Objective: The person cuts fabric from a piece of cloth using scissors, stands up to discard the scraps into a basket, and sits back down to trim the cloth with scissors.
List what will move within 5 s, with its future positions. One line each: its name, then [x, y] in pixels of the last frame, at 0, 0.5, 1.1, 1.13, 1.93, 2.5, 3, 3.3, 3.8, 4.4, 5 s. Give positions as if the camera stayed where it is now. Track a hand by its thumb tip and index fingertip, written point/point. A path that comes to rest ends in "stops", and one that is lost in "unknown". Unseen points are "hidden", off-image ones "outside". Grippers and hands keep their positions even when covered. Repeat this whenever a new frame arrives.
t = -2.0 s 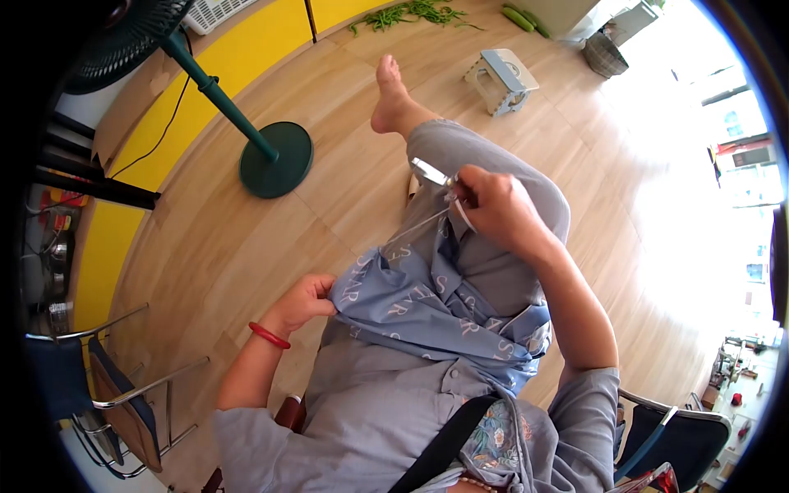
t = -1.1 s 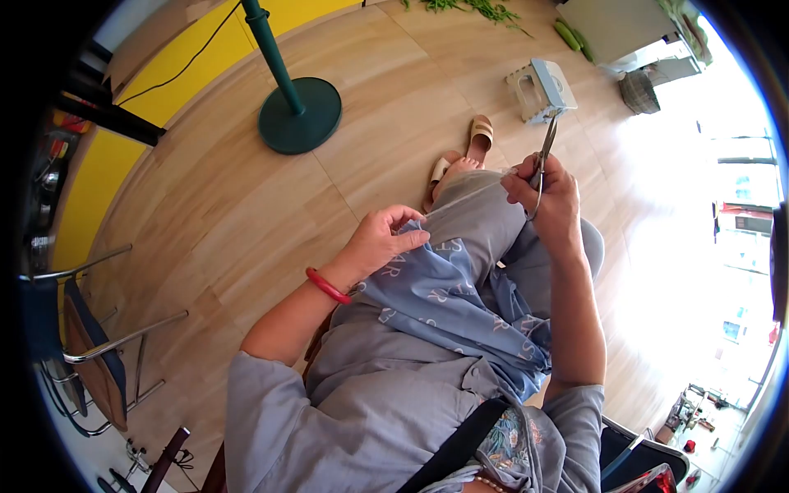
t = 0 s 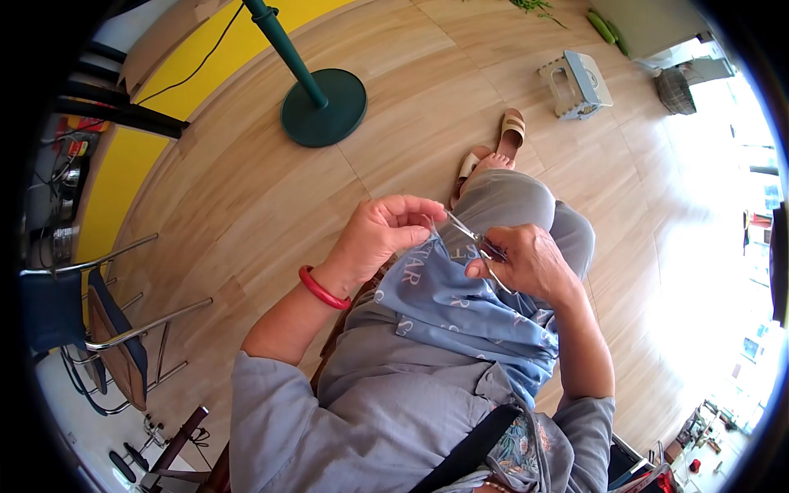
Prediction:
blue lettered cloth: [459, 308] [464, 311] [463, 314] [464, 315] [467, 303] [476, 303] [474, 312] [469, 299] [498, 293] [526, 316] [569, 250]
metal scissors: [478, 243] [473, 247] [467, 249] [471, 249] [503, 309] [503, 320] [509, 332] [504, 317] [550, 309] [589, 309] [595, 271]
thin pale fabric scrap: [438, 213] [435, 203] [433, 220] [434, 221] [370, 200] [343, 217] [352, 217] [334, 239] [359, 222] [361, 197] [493, 149]
left hand: [425, 234]/[440, 214] [429, 235]/[443, 211] [429, 243]/[446, 213] [429, 243]/[446, 213] [346, 214]/[353, 189] [323, 220]/[327, 200] [326, 229]/[332, 209] [319, 240]/[324, 220] [338, 217]/[347, 199] [355, 198]/[365, 183] [514, 136]/[520, 135]
right hand: [468, 269]/[500, 256] [465, 276]/[495, 256] [460, 285]/[485, 257] [462, 288]/[487, 259] [490, 339]/[507, 303] [500, 332]/[507, 318] [491, 344]/[495, 325] [500, 333]/[511, 318] [528, 330]/[556, 311] [560, 329]/[573, 304] [591, 274]/[599, 261]

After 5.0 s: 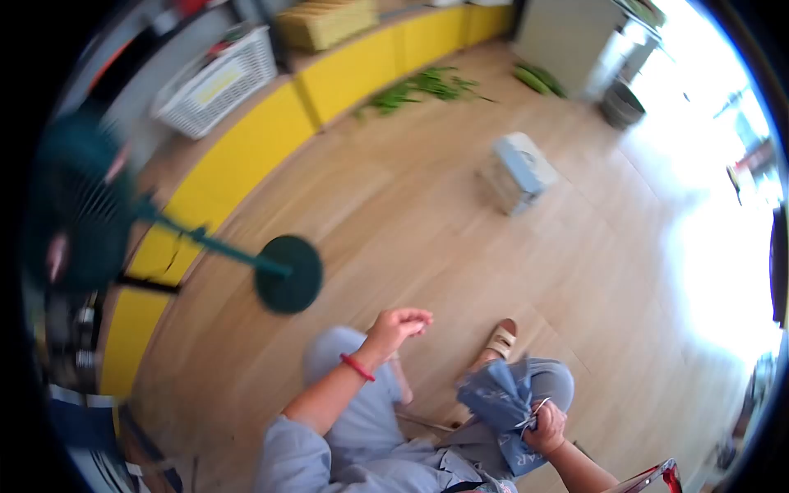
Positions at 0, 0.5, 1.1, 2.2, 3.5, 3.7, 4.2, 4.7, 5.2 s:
blue lettered cloth: [503, 404] [529, 371] [576, 406] [694, 169] [674, 94] [675, 98] [669, 98] [676, 95] [660, 97]
metal scissors: [534, 417] [554, 399] [588, 441] [714, 196] hidden hidden hidden [675, 81] [651, 80]
thin pale fabric scrap: [389, 360] [457, 301] [603, 176] [652, 45] [634, 75] [637, 76] hidden hidden hidden
woven basket with wire handle: [621, 106] [621, 106] [621, 106] [621, 106] [621, 106] [621, 106] [621, 106] [632, 105] [645, 123]
left hand: [419, 325]/[427, 319] [448, 308]/[455, 304] [604, 179]/[609, 177] [656, 43]/[658, 47] [637, 75]/[632, 71] [638, 74]/[634, 72] [645, 76]/[649, 79] [650, 89]/[647, 88] [672, 113]/[667, 107]
right hand: [531, 419]/[536, 408] [545, 408]/[556, 394] [585, 455]/[591, 445] [711, 185]/[706, 196] [686, 82]/[688, 92] [682, 81]/[683, 90] [678, 79]/[679, 86] [675, 75]/[673, 82] [651, 76]/[647, 78]

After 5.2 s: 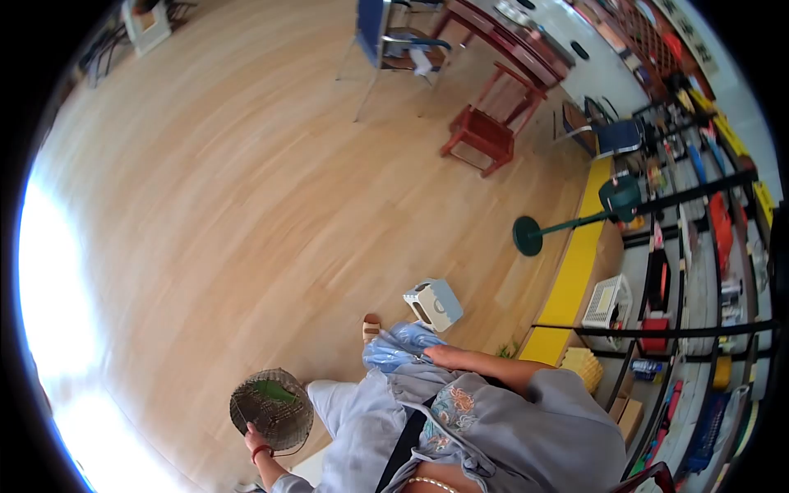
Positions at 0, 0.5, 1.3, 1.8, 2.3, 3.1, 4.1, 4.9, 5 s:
blue lettered cloth: [401, 348] [442, 259] [485, 152] [474, 119] [478, 118] [468, 140] [491, 132] [511, 145] [513, 143]
metal scissors: [422, 357] hidden hidden hidden hidden hidden [495, 120] [506, 132] [507, 132]
woven basket with wire handle: [271, 410] [300, 334] [380, 252] [462, 235] [484, 236] [506, 252] stops
left hand: [252, 420]/[254, 432] [265, 327]/[278, 342] [392, 231]/[403, 242] [472, 216]/[476, 222] [512, 230]/[513, 232] [528, 231]/[529, 237] [493, 149]/[487, 143] [532, 158]/[525, 161] [525, 157]/[522, 164]
right hand: [426, 359]/[423, 360] [459, 272]/[455, 278] [510, 151]/[505, 151] [493, 109]/[487, 109] [484, 105]/[478, 105] [476, 126]/[471, 129] [499, 121]/[496, 126] [504, 128]/[506, 132] [505, 128]/[507, 132]

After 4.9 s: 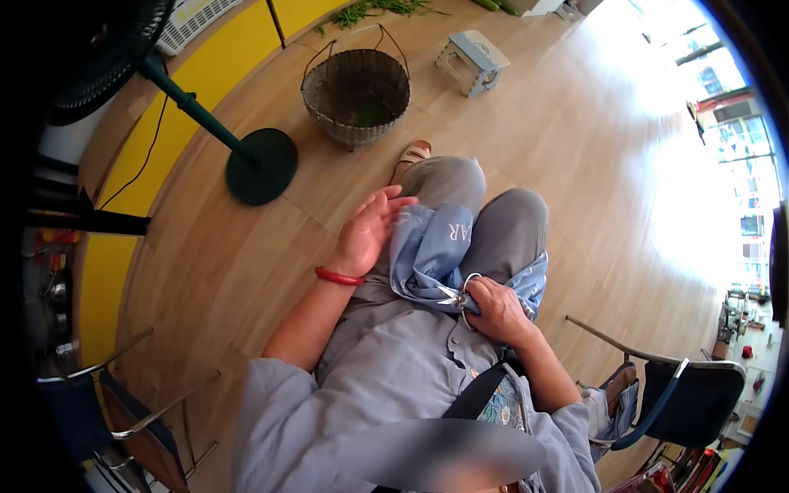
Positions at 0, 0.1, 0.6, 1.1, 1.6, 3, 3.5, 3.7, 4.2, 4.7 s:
blue lettered cloth: [438, 256] [439, 258] [441, 257] [429, 246] [423, 236] [444, 241] [444, 237] [441, 232] [443, 234] [454, 240]
metal scissors: [460, 299] [456, 300] [505, 251] [492, 223] [428, 246] [423, 307] [439, 255] [439, 242] [498, 217] [509, 238]
left hand: [382, 196]/[401, 191] [394, 212]/[391, 199] [392, 241]/[390, 223] [363, 241]/[356, 214] [361, 247]/[349, 214] [406, 282]/[416, 233] [420, 301]/[416, 246] [417, 295]/[414, 239] [415, 253]/[432, 236] [438, 257]/[444, 244]
right hand: [469, 313]/[468, 292] [466, 313]/[465, 293] [477, 264]/[488, 256] [470, 223]/[481, 220] [419, 262]/[427, 236] [423, 314]/[419, 298] [415, 269]/[431, 264] [412, 264]/[426, 254] [466, 252]/[478, 234] [474, 261]/[490, 249]

